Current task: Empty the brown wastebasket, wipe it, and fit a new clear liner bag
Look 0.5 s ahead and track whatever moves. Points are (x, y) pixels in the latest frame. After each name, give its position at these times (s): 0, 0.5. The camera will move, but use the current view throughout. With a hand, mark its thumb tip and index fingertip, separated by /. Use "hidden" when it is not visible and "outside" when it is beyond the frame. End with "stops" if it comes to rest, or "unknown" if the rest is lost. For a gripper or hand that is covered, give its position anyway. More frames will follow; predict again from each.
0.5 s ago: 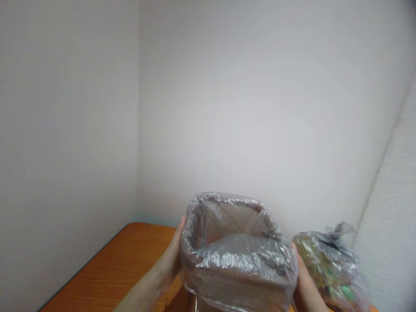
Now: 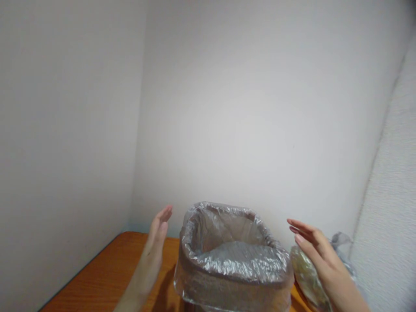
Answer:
clear liner bag: (231, 253) (225, 241)
left hand: (164, 221)/(169, 209) (194, 252)/(206, 240)
right hand: (294, 233)/(285, 222) (217, 269)/(212, 256)

